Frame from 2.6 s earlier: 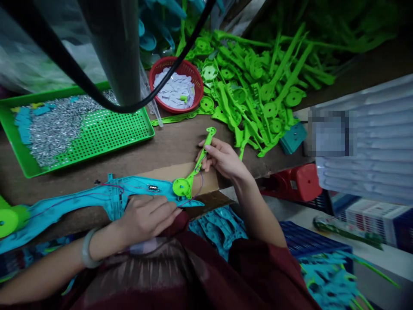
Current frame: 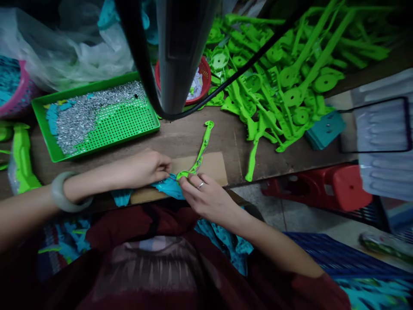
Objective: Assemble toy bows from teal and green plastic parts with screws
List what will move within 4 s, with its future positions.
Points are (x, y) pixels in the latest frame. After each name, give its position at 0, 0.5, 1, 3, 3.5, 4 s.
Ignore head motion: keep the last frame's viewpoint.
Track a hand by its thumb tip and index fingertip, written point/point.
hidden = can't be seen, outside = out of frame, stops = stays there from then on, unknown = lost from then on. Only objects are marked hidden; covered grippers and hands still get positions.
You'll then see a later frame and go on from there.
clear plastic blade insert: hidden hidden hidden outside (214, 134) (209, 134)
teal bow body with wires: (121, 194) (121, 194) (121, 194) (119, 180) (116, 185) (114, 186)
left hand: (167, 175)/(165, 182) (162, 174)/(159, 180) (165, 174)/(165, 176) (186, 195)/(191, 181) (191, 202)/(190, 182) (187, 209)/(189, 187)
right hand: (185, 193)/(180, 187) (184, 192)/(175, 184) (176, 192)/(169, 184) outside (219, 153)/(222, 138) (201, 170)/(191, 160)

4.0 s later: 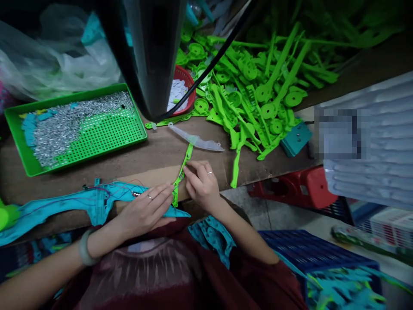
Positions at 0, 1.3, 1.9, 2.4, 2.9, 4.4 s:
clear plastic blade insert: (196, 141) (196, 141) (196, 141) (196, 141) (192, 141) (191, 178)
teal bow body with wires: (98, 200) (92, 197) (92, 197) (92, 204) (98, 198) (89, 203)
left hand: (175, 219)/(177, 197) (149, 200)/(148, 207) (148, 202)/(151, 204) (175, 210)/(174, 194) (183, 196)/(181, 177) (166, 211)/(169, 198)
right hand: (189, 179)/(179, 169) (177, 187)/(183, 174) (175, 187)/(183, 175) (193, 175)/(191, 164) (211, 147)/(206, 139) (180, 185)/(185, 179)

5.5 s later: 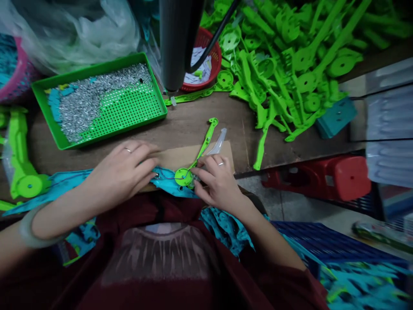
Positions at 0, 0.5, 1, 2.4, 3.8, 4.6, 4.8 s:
left hand: (156, 173)/(161, 165) (154, 167)/(153, 164) (145, 162)/(150, 161) (176, 177)/(171, 179) (145, 167)/(144, 170) (149, 165)/(146, 169) (146, 159)/(141, 165)
right hand: (194, 179)/(190, 173) (194, 178)/(190, 173) (194, 178)/(190, 173) (191, 178)/(189, 174) (172, 186)/(165, 179) stops

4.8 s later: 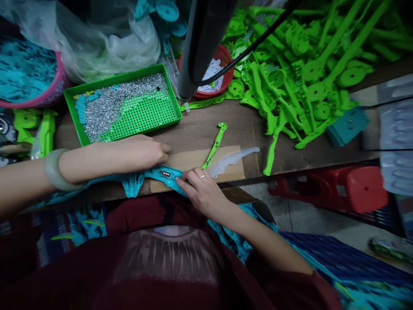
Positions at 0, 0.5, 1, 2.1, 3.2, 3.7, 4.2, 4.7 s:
green bow limb half with open ribbed side: (211, 155) (215, 156) (214, 158) (210, 155) (210, 157) (213, 156) (221, 154) (221, 154)
clear plastic blade insert: (230, 159) (230, 159) (229, 161) (236, 165) (236, 165) (236, 172) (233, 207) (294, 156)
left hand: (161, 160)/(155, 166) (179, 190)/(181, 185) (202, 195)/(202, 182) (197, 192)/(197, 180) (205, 192)/(205, 175) (204, 197)/(205, 179) (215, 214)/(226, 197) (228, 180)/(223, 162)
right hand: (184, 187)/(176, 180) (188, 193)/(182, 188) (230, 168)/(222, 159) (206, 177)/(198, 172) (219, 160)/(208, 157) (238, 170)/(231, 165) (225, 194)/(230, 195) (248, 172)/(240, 155)

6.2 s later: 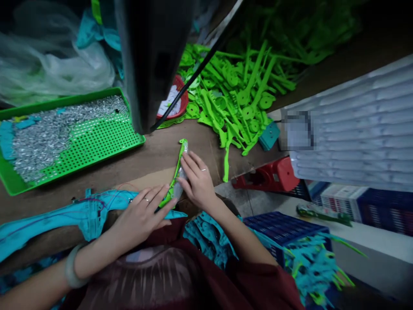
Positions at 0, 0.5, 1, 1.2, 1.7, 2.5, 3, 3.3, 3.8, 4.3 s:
green bow limb half with open ribbed side: (175, 177) (179, 171) (194, 173) (194, 173) (186, 174) (180, 161) (180, 161) (175, 165) hidden hidden
clear plastic blade insert: (181, 175) (195, 171) stops
green limb cover with round end: hidden hidden (259, 93) (201, 202) (260, 114) hidden hidden hidden hidden hidden
green limb cover with round end: hidden hidden hidden hidden hidden (197, 191) (196, 170) (183, 167) (175, 166) (178, 169)
left hand: (170, 218)/(176, 200) (170, 209)/(180, 194) (172, 205)/(180, 182) (183, 202)/(177, 172) (183, 223)/(192, 205) (183, 204)/(182, 208) (184, 194)/(190, 190) (176, 212)/(164, 176) (168, 209)/(167, 193) (167, 209)/(169, 196)
right hand: (180, 176)/(178, 158) (217, 144)/(216, 133) (283, 111)/(273, 119) (251, 197)/(243, 193) (253, 107)/(257, 105) (213, 189)/(197, 179) (183, 200)/(177, 181) (174, 201)/(170, 182) (169, 201)/(160, 184) (183, 162)/(186, 151)

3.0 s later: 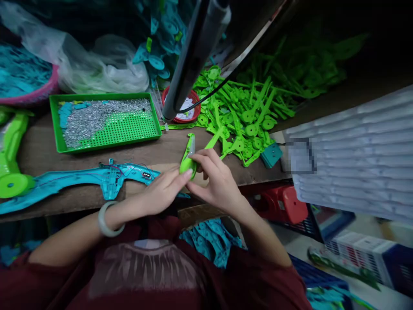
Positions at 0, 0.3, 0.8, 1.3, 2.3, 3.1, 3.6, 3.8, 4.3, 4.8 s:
clear plastic blade insert: (192, 148) (192, 148) (192, 148) (192, 148) (196, 168) (195, 164) (195, 170) (192, 173) (181, 169) (173, 172)
green limb cover with round end: (203, 153) (190, 157) (184, 158) (186, 162) (191, 165) (190, 163) (192, 167) (191, 169) (177, 168) (169, 171)
gray electric screwdriver: (194, 60) (194, 60) (194, 60) (194, 60) (194, 60) (194, 60) (194, 60) (194, 60) (187, 65) (159, 49)
left hand: (190, 172)/(194, 176) (178, 195)/(174, 162) (171, 196)/(173, 181) (169, 197)/(174, 185) (189, 175)/(188, 176) (187, 174)/(188, 175) (190, 177)/(189, 178) (187, 180)/(185, 180) (174, 181)/(170, 177) (133, 145)/(132, 128)
right hand: (187, 179)/(185, 161) (178, 187)/(177, 169) (173, 188)/(168, 172) (191, 156)/(194, 150) (192, 161)/(188, 162) (204, 133)/(196, 141) (194, 156)/(191, 162) (195, 155)/(191, 163) (152, 112)/(152, 94) (117, 69)/(127, 58)

